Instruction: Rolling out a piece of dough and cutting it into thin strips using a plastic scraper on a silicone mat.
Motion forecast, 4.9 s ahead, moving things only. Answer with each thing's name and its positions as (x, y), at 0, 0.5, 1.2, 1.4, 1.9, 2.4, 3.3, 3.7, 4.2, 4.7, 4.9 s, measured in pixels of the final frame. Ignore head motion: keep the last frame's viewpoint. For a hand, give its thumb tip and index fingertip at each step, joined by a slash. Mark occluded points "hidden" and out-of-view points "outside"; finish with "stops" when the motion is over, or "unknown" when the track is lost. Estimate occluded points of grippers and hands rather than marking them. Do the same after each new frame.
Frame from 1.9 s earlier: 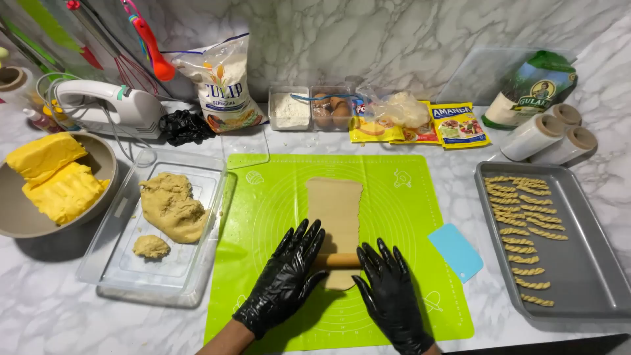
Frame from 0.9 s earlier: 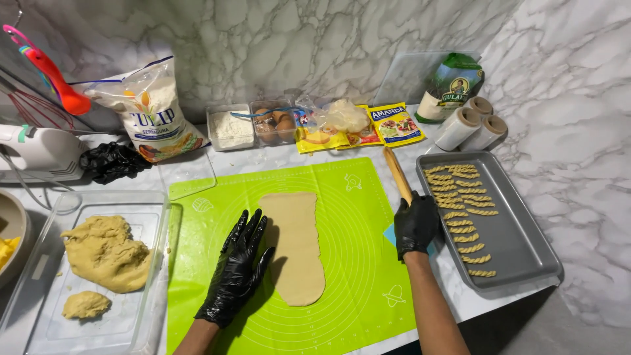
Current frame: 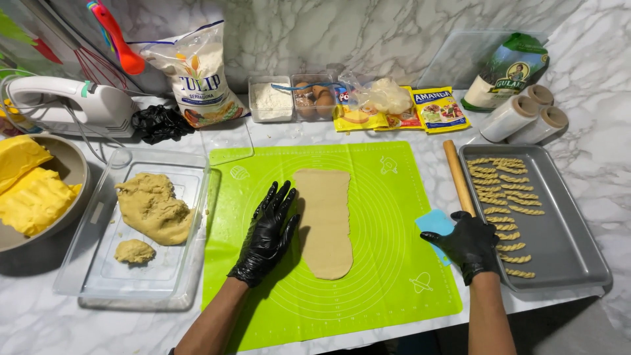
blue plastic scraper: (438, 233) (368, 244) (349, 245) (339, 242) (333, 237) (335, 235) (320, 212) (332, 203) (333, 197) (330, 172) (332, 169)
left hand: (296, 217)/(298, 191) (344, 241)/(337, 211) (288, 186)/(287, 171) (295, 193)/(294, 178) (310, 208)/(306, 181) (313, 210)/(308, 183) stops
right hand: (421, 230)/(455, 216) (380, 234)/(387, 220) (360, 248)/(365, 244) (356, 246)/(359, 247) (352, 241)/(361, 249) (352, 240)/(361, 247) (350, 214)/(363, 236) (349, 203)/(362, 214) (351, 195)/(361, 212) (347, 174)/(359, 185) (348, 175)/(358, 178)

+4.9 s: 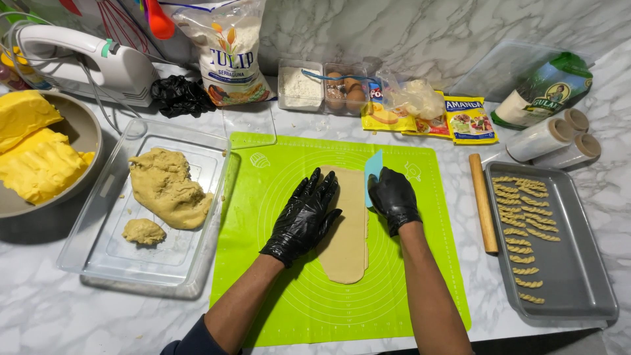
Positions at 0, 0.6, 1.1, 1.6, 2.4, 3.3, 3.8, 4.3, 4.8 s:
blue plastic scraper: (372, 177) (372, 182) (374, 218) (378, 247) (380, 269) (378, 265) (376, 263) (374, 235) (374, 199)
right hand: (372, 178)/(380, 183) (371, 186)/(379, 188) (371, 221)/(383, 232) (377, 248)/(389, 260) (373, 268)/(392, 286) (373, 264)/(385, 275) (373, 262)/(380, 272) (370, 231)/(383, 248) (373, 196)/(381, 211)

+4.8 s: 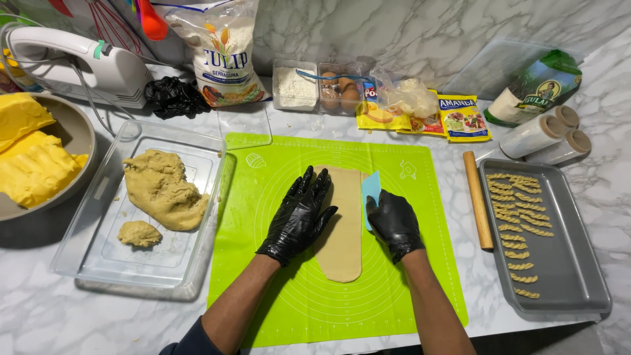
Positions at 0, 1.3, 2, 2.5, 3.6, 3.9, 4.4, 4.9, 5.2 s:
blue plastic scraper: (371, 196) (401, 222) (435, 214) (409, 204) (322, 239) (323, 238) (326, 231) (322, 221) (323, 212)
small dough scrap: hidden (405, 202) hidden hidden (258, 165) stops
left hand: (336, 208)/(332, 180) (379, 212)/(392, 199) (391, 199)/(394, 204) (264, 177)/(274, 163) (313, 228)/(315, 198) (313, 228)/(315, 196) (311, 231)/(311, 192) (322, 232)/(322, 197) (322, 232)/(322, 197)
right hand: (370, 193)/(378, 208) (412, 229)/(406, 216) (434, 220)/(433, 220) (405, 204)/(417, 202) (321, 237)/(328, 256) (323, 233)/(331, 255) (324, 231)/(336, 246) (323, 219)/(329, 237) (324, 210)/(332, 228)

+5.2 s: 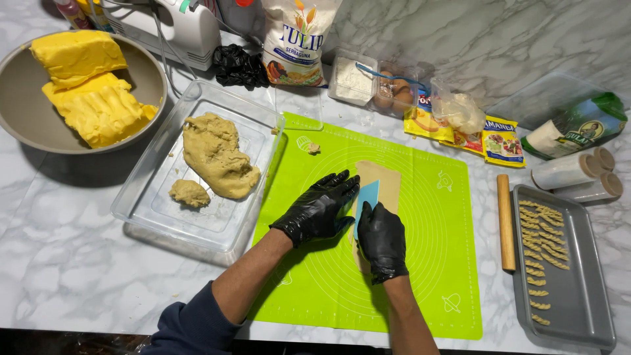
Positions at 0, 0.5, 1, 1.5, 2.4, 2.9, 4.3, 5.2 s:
blue plastic scraper: (366, 205) (369, 191) (371, 173) (373, 152) (367, 181) (369, 183) (364, 199) (356, 175)
small dough scrap: hidden hidden hidden (355, 210) (355, 210) (355, 210) (351, 207) (343, 199)
left hand: (362, 225)/(366, 191) (360, 221)/(362, 189) (362, 222)/(364, 187) (360, 211)/(363, 178) (341, 198)/(354, 170) (340, 198)/(354, 170) (338, 196)/(353, 166) (337, 181)/(350, 153)
right hand: (368, 204)/(372, 222) (371, 188)/(376, 207) (375, 169)/(377, 185) (374, 147)/(378, 160) (365, 180)/(375, 198) (365, 182)/(376, 199) (362, 196)/(377, 217) (353, 172)/(362, 189)

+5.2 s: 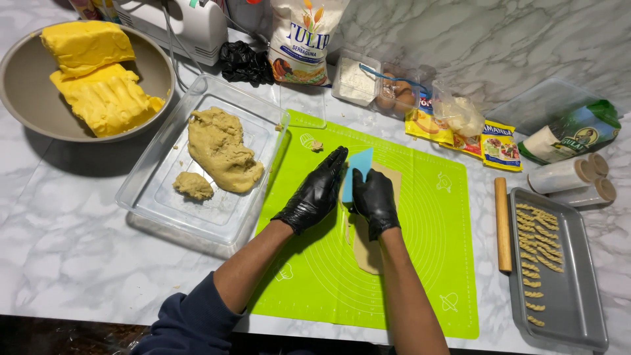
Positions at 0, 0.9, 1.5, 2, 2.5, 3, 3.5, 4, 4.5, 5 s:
blue plastic scraper: (356, 174) (349, 209) (345, 180) (368, 163) (436, 219) (397, 180) (381, 170) (380, 170) (379, 167) (377, 174)
small dough scrap: (343, 196) (338, 192) (332, 177) (324, 145) (322, 148) stops
left hand: (338, 178)/(350, 150) (336, 176)/(339, 168) (334, 190)/(334, 170) (326, 165)/(330, 151) (310, 165)/(330, 146) (331, 176)/(356, 149) (343, 178)/(368, 162) (343, 174)/(366, 155) (351, 174)/(371, 165) (356, 174)/(371, 161)
right hand: (353, 170)/(361, 187) (346, 201)/(353, 228) (341, 170)/(355, 196) (369, 177)/(368, 158) (437, 215)/(444, 223) (399, 172)/(404, 179) (382, 162)/(387, 174) (380, 163)/(388, 173) (382, 162)/(385, 175) (379, 169)/(385, 182)

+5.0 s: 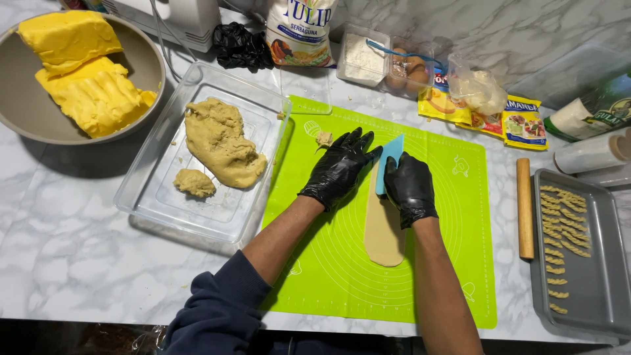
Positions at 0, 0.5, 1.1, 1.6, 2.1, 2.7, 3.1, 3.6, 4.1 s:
blue plastic scraper: (388, 162) (388, 166) (386, 183) (385, 200) (383, 209) (379, 225) (387, 253) (398, 159) (397, 159)
right hand: (391, 157)/(398, 170) (390, 161)/(397, 174) (388, 179)/(395, 195) (384, 198)/(393, 212) (384, 206)/(392, 220) (378, 225)/(388, 227) (385, 252)/(391, 262) (399, 149)/(408, 169) (398, 152)/(405, 165)

